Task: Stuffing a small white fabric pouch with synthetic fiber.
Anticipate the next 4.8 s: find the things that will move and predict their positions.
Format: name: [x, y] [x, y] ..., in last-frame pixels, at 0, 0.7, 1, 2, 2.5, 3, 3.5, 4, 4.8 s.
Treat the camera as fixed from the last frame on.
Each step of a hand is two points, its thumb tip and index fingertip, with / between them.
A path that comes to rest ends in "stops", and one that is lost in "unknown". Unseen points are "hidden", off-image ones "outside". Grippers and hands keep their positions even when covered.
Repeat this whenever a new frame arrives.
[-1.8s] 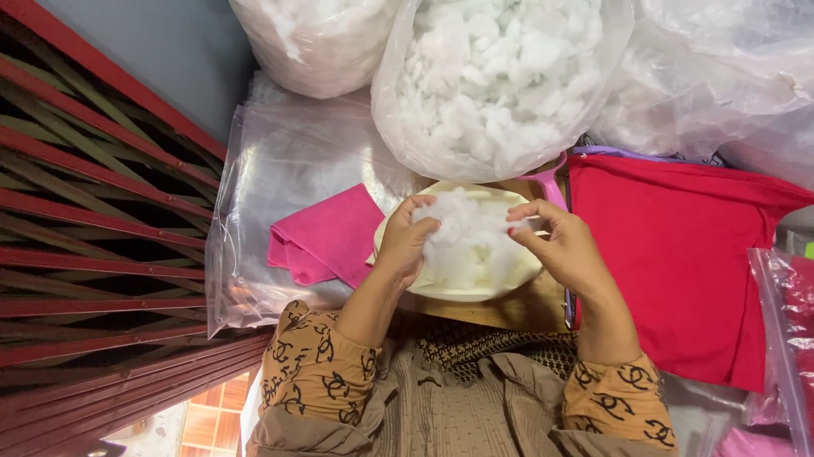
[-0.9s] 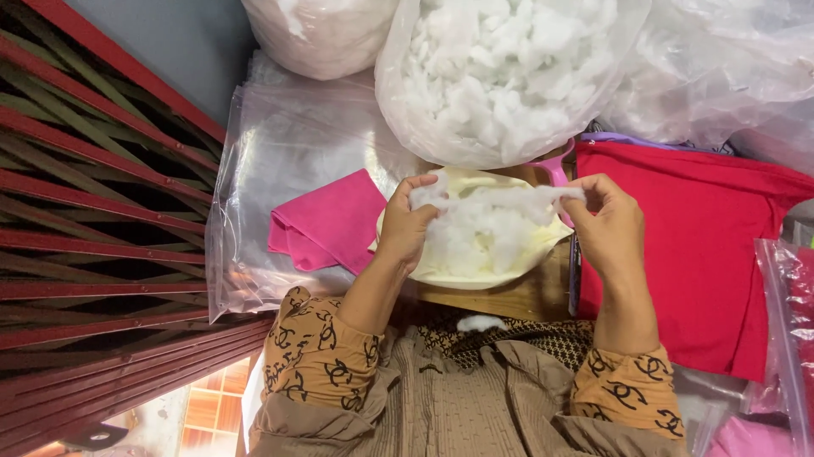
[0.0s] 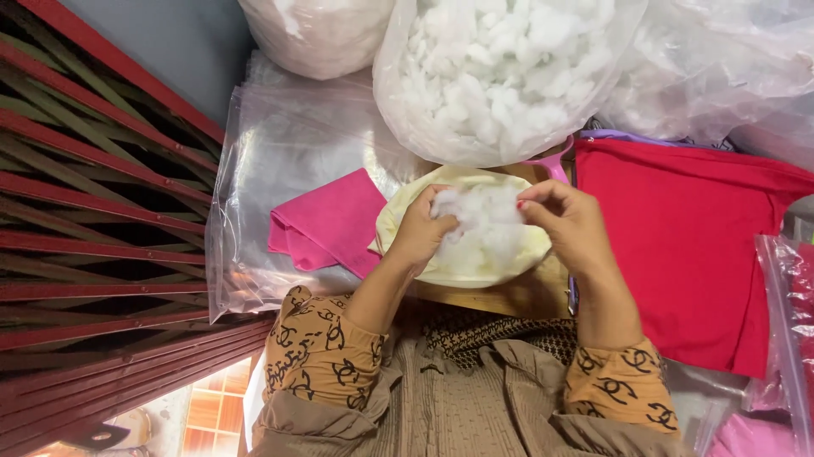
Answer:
white fiber clump: hidden hidden hidden hidden [516, 64] [456, 218] [466, 219] hidden hidden
left hand: [455, 223]/[457, 191] [453, 206]/[455, 191] [463, 238]/[468, 204] [477, 139]/[486, 97] [465, 61]/[477, 58] [432, 223]/[442, 215] [441, 217]/[449, 217] [457, 257]/[452, 222] [396, 216]/[394, 197]
right hand: [520, 206]/[519, 195] [515, 219]/[514, 202] [471, 242]/[470, 207] [500, 151]/[508, 103] [549, 74]/[554, 57] [478, 222]/[467, 201] [485, 211]/[483, 202] [464, 252]/[456, 218] [533, 223]/[535, 208]

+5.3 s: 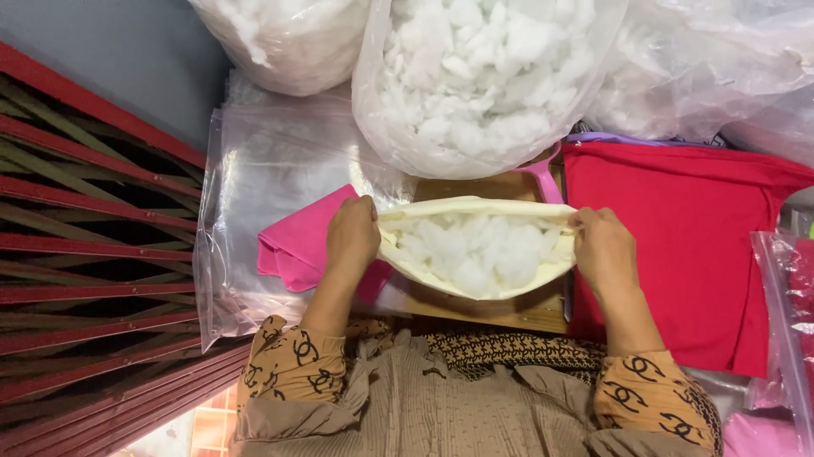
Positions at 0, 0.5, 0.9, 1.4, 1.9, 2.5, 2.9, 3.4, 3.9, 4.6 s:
white fiber clump: hidden hidden hidden hidden hidden hidden hidden [518, 54] [486, 180] [479, 215]
left hand: [371, 224]/[372, 224] [458, 264]/[465, 227] [429, 226]/[430, 200] [371, 226]/[372, 216] [456, 252]/[452, 228] [393, 202]/[394, 195] [470, 86]/[470, 22] [466, 50]/[468, 55] [470, 176]/[471, 174] [451, 204]/[449, 195]
right hand: [581, 233]/[572, 225] [483, 267]/[470, 230] [474, 267]/[464, 234] [448, 260]/[432, 243] [476, 253]/[474, 219] [537, 213]/[537, 190] [499, 76]/[525, 3] [529, 67]/[525, 40] [485, 209]/[491, 179] [510, 225]/[511, 202]

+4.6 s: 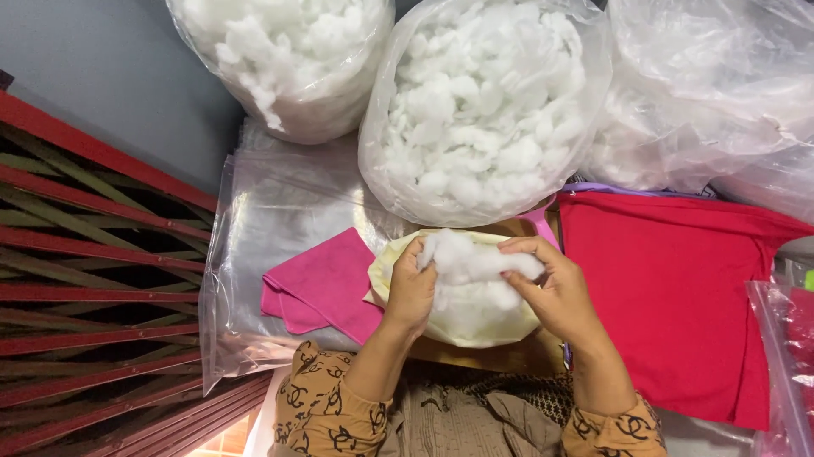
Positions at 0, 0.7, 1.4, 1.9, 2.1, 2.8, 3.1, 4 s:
white fiber clump: [476, 263] [491, 272] [497, 283] [498, 284] [490, 285] [483, 293] [458, 303] [474, 278]
left hand: [449, 250]/[447, 241] [462, 280]/[459, 260] [447, 276]/[443, 244] [440, 275]/[436, 239] [430, 270]/[425, 234] [417, 253]/[417, 238] [448, 280]/[440, 247] [458, 298]/[457, 262]
right hand: [505, 273]/[506, 251] [510, 272]/[514, 263] [524, 285]/[513, 265] [528, 299]/[517, 271] [525, 301]/[504, 256] [517, 307]/[491, 265] [471, 312]/[448, 284] [491, 295]/[478, 254]

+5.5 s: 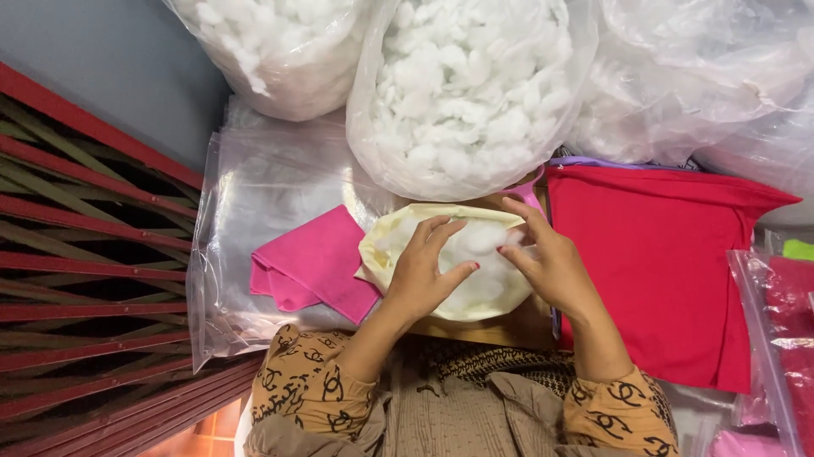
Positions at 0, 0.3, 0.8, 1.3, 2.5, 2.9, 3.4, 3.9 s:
white fiber clump: [481, 244] [470, 248] [454, 240] [472, 236] [464, 251] [469, 255] hidden hidden
left hand: [472, 265]/[462, 224] [448, 243]/[452, 236] [448, 247]/[446, 235] [398, 226]/[402, 212] [463, 256]/[466, 242] [434, 251]/[444, 232] [454, 280]/[446, 241] [452, 270]/[441, 236]
right hand: [498, 250]/[499, 196] [498, 258]/[498, 208] [460, 253]/[459, 239] [536, 237]/[533, 221] [478, 271]/[479, 217] [505, 229]/[498, 203] [468, 265]/[469, 231] [453, 270]/[449, 239]

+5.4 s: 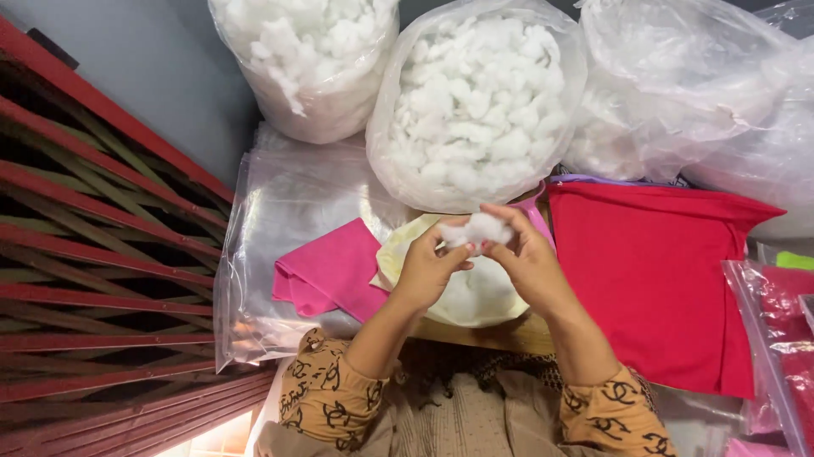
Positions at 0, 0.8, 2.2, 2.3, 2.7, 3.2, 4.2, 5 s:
white fiber clump: [476, 231] [462, 260] [470, 245] hidden hidden hidden hidden hidden
white fiber clump: hidden hidden hidden hidden hidden [477, 117] [469, 251] [485, 245]
left hand: [476, 245]/[466, 214] [451, 268]/[450, 248] [470, 281]/[459, 246] [470, 286]/[457, 245] [462, 183]/[452, 148] [451, 113]/[458, 120] [457, 237]/[457, 224] [467, 255]/[466, 241]
right hand: [486, 241]/[484, 209] [470, 258]/[468, 250] [474, 264]/[477, 241] [470, 265]/[473, 237] [490, 177]/[497, 140] [492, 118]/[489, 115] [478, 254]/[476, 243] [491, 260]/[495, 222]

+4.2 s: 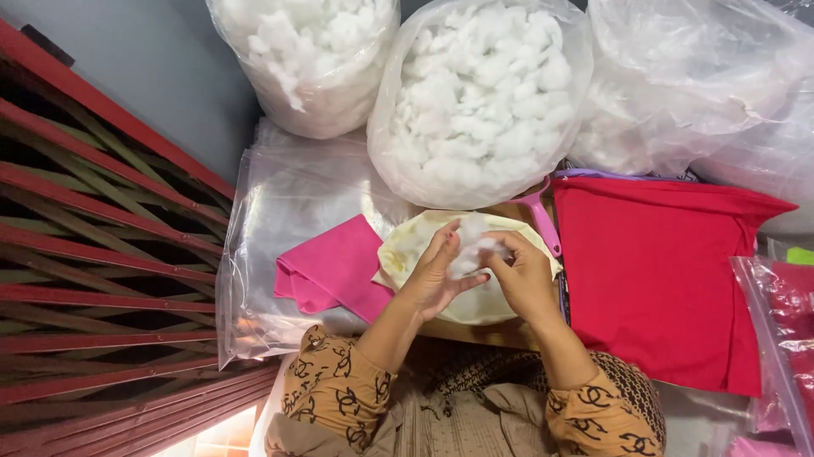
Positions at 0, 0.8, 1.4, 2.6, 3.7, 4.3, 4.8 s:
white fiber clump: [472, 249] [488, 243] [473, 245] [445, 245] hidden hidden hidden
left hand: [459, 235]/[459, 221] [469, 253]/[469, 238] [461, 239]/[457, 230] [436, 247]/[431, 225] [445, 280]/[435, 252] [450, 277]/[441, 246] [463, 283]/[456, 247]
right hand: [481, 252]/[479, 241] [495, 258]/[498, 219] [465, 269]/[470, 244] [458, 289]/[457, 261] [461, 283]/[458, 259] [470, 271]/[466, 249] [467, 275]/[467, 245]

